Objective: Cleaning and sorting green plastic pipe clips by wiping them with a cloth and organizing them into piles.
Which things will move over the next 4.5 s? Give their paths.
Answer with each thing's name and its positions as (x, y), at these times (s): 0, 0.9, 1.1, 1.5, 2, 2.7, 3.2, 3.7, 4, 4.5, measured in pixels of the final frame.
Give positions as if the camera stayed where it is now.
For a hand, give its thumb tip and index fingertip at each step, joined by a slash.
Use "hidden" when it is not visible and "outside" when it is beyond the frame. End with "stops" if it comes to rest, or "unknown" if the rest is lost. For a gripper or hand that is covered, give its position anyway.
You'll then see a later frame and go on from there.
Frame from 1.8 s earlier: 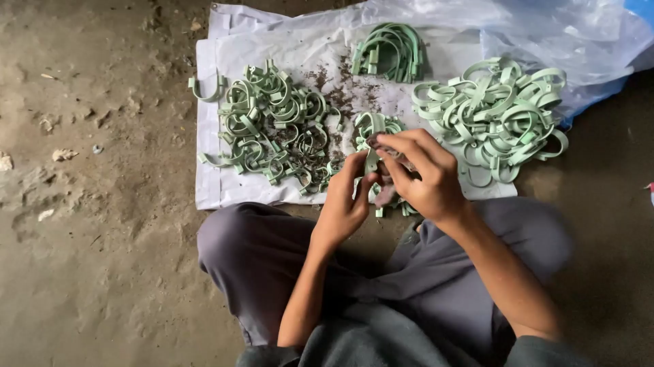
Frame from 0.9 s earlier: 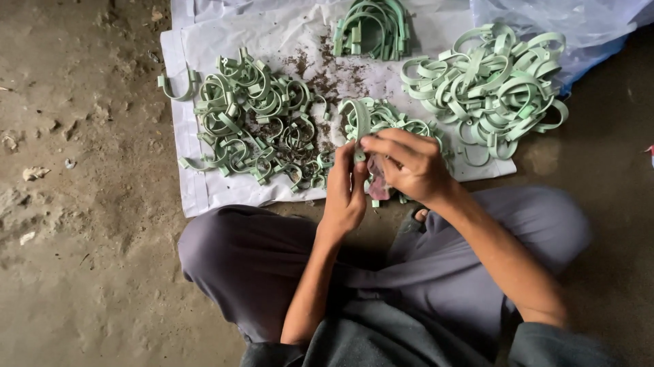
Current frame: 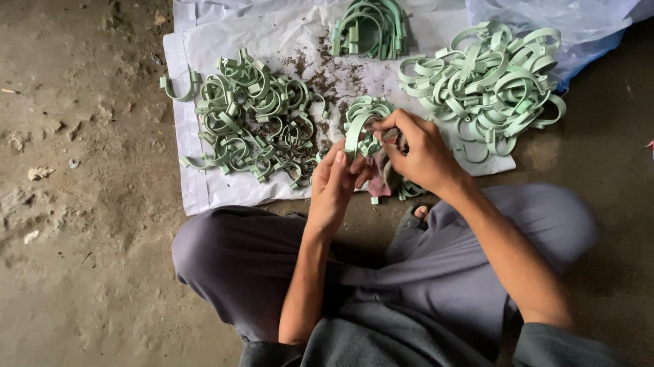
green plastic pipe clip: (357, 129) (369, 123) (368, 124) (378, 122) (383, 122) (388, 123) (368, 125) (364, 131) (376, 128) (386, 131)
left hand: (341, 155)/(359, 137) (365, 153)/(366, 142) (362, 151)/(365, 145) (362, 155)/(369, 157) (372, 161)/(370, 147) (377, 168)/(371, 147) (357, 155)/(365, 160) (356, 157)/(363, 160) (371, 160)/(377, 167) (381, 164)/(386, 176)
right hand: (379, 136)/(378, 128) (369, 138)/(369, 135) (368, 137)/(365, 127) (376, 132)/(368, 126) (385, 119)/(383, 116) (385, 126)/(384, 121) (364, 151)/(357, 149) (365, 147)/(357, 144) (399, 113)/(381, 110) (390, 116)/(387, 113)

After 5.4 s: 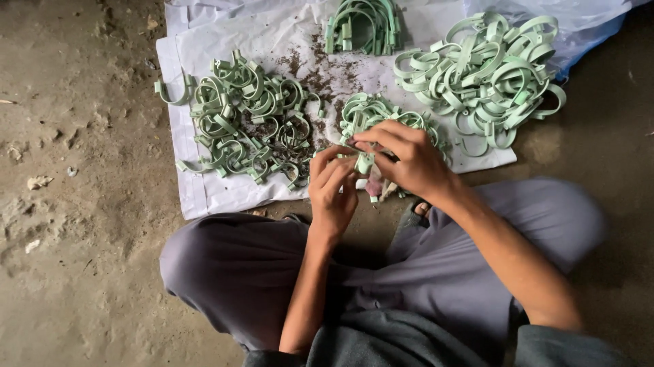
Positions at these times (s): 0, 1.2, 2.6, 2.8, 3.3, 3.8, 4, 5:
green plastic pipe clip: (365, 161) (359, 148) (357, 129) (351, 129) (366, 131) (376, 141) (375, 138) (363, 153)
left hand: (352, 163)/(362, 175) (353, 163)/(364, 173) (375, 173)/(355, 152) (358, 165)/(348, 156) (368, 166)/(364, 155) (370, 176)/(366, 162) (371, 173)/(373, 158) (356, 167)/(362, 177)
right hand: (361, 141)/(354, 136) (370, 149)/(374, 150) (365, 165)/(364, 159) (360, 159)/(353, 160) (368, 165)/(357, 155) (389, 131)/(381, 127) (383, 135)/(381, 133) (375, 167)/(365, 170)

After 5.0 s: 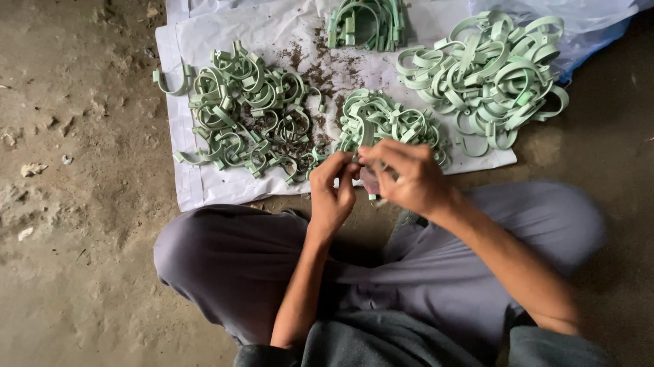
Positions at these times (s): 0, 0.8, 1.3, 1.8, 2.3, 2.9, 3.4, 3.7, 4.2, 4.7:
stained pink-grey cloth: (372, 180) (380, 180) (380, 183) (387, 164) (391, 170) (407, 169) (396, 170) (392, 174) (392, 194) (409, 168)
green plastic pipe clip: (362, 148) (363, 146) (365, 156) (365, 151) (338, 137) (349, 137) (365, 139) (375, 145) (383, 165) (391, 145)
left hand: (354, 161)/(360, 172) (353, 163)/(367, 166) (350, 169)/(361, 185) (342, 169)/(355, 180) (315, 162)/(331, 173) (329, 162)/(344, 177) (365, 167)/(366, 161) (374, 174)/(373, 167) (374, 179)/(367, 181) (387, 212)/(382, 177)
right hand: (373, 162)/(363, 164) (373, 154)/(365, 148) (376, 163)/(365, 150) (371, 202)/(342, 181) (405, 134)/(396, 124) (418, 111)/(409, 107) (402, 127)/(399, 113) (388, 133)/(381, 129) (383, 166)/(370, 137) (403, 116)/(408, 124)

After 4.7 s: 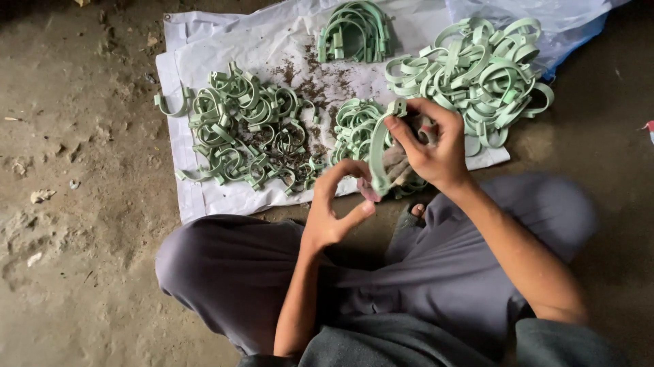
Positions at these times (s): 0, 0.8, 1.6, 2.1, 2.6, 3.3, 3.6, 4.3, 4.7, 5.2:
stained pink-grey cloth: (396, 165) (398, 154) (385, 181) (373, 192) (374, 172) (370, 186) (372, 187) (390, 192) (382, 181) (366, 188)
green plastic pipe clip: (378, 145) (356, 135) (375, 133) (352, 157) (341, 145) (356, 135) (366, 142) (352, 158) (335, 164) (333, 167)
left hand: (376, 207)/(371, 175) (362, 166)/(358, 173) (357, 174)/(332, 163) (340, 172)/(357, 170) (343, 173)/(349, 170) (348, 175)/(346, 162) (347, 177)/(349, 163) (378, 187)/(374, 179) (344, 167)/(344, 167) (333, 168)/(333, 167)
right hand: (387, 117)/(392, 124) (406, 119)/(409, 116) (368, 183)/(369, 154) (348, 185)/(337, 153) (374, 159)/(371, 146) (357, 172)/(359, 157) (355, 168)/(364, 172) (368, 158)/(365, 153) (375, 150)/(375, 140) (352, 169)/(357, 177)

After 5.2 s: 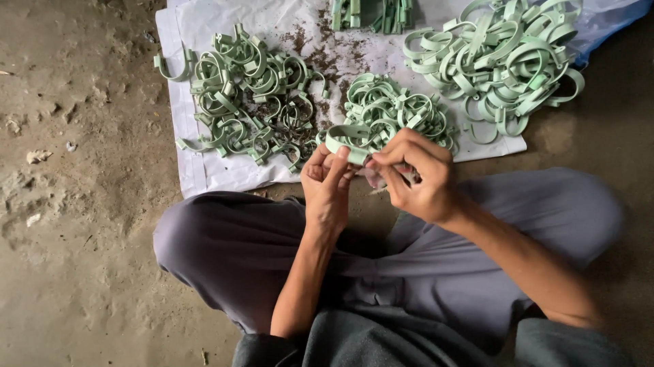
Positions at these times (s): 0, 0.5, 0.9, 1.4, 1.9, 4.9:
stained pink-grey cloth: (382, 175) (397, 164) (419, 173) (429, 172) (457, 232) hidden
green plastic pipe clip: (345, 149) (326, 145) (371, 162) (410, 145) (506, 59) hidden
left hand: (345, 149)/(345, 148) (347, 170)/(343, 159) (382, 197)/(377, 183) (411, 198)/(396, 143) (455, 278)/(430, 252) (210, 117)/(211, 114)
right hand: (369, 153)/(373, 162) (388, 132)/(390, 129) (381, 177)/(378, 174) (415, 155)/(411, 162) (517, 60)/(519, 55) unknown

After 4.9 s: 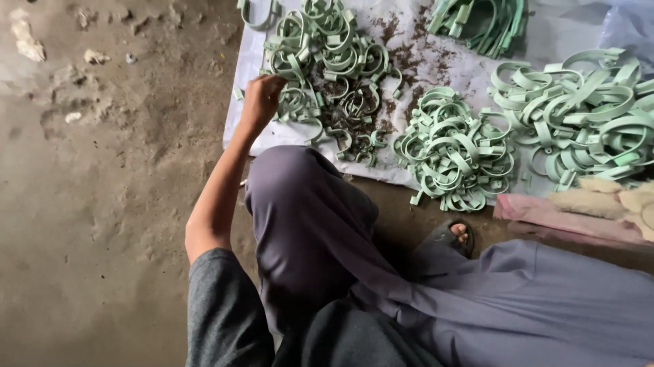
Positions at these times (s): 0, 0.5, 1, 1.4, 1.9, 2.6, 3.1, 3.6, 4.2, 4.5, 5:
stained pink-grey cloth: hidden (598, 186) (526, 210) (501, 218) (474, 218) (499, 217) (475, 229) (499, 197) (499, 217) (488, 214) (481, 215)
green plastic pipe clip: (290, 63) outside (540, 165) (510, 161) (495, 168) (529, 160) (526, 159) (512, 138) (518, 160) (519, 150) (505, 161)
left hand: (286, 85)/(289, 82) outside (523, 219)/(509, 153) (480, 201)/(474, 163) (475, 228)/(463, 193) (485, 226)/(473, 190) (485, 216)/(486, 200) (480, 193)/(483, 186) (487, 189)/(475, 198) (488, 185)/(479, 181) (466, 190)/(457, 203)

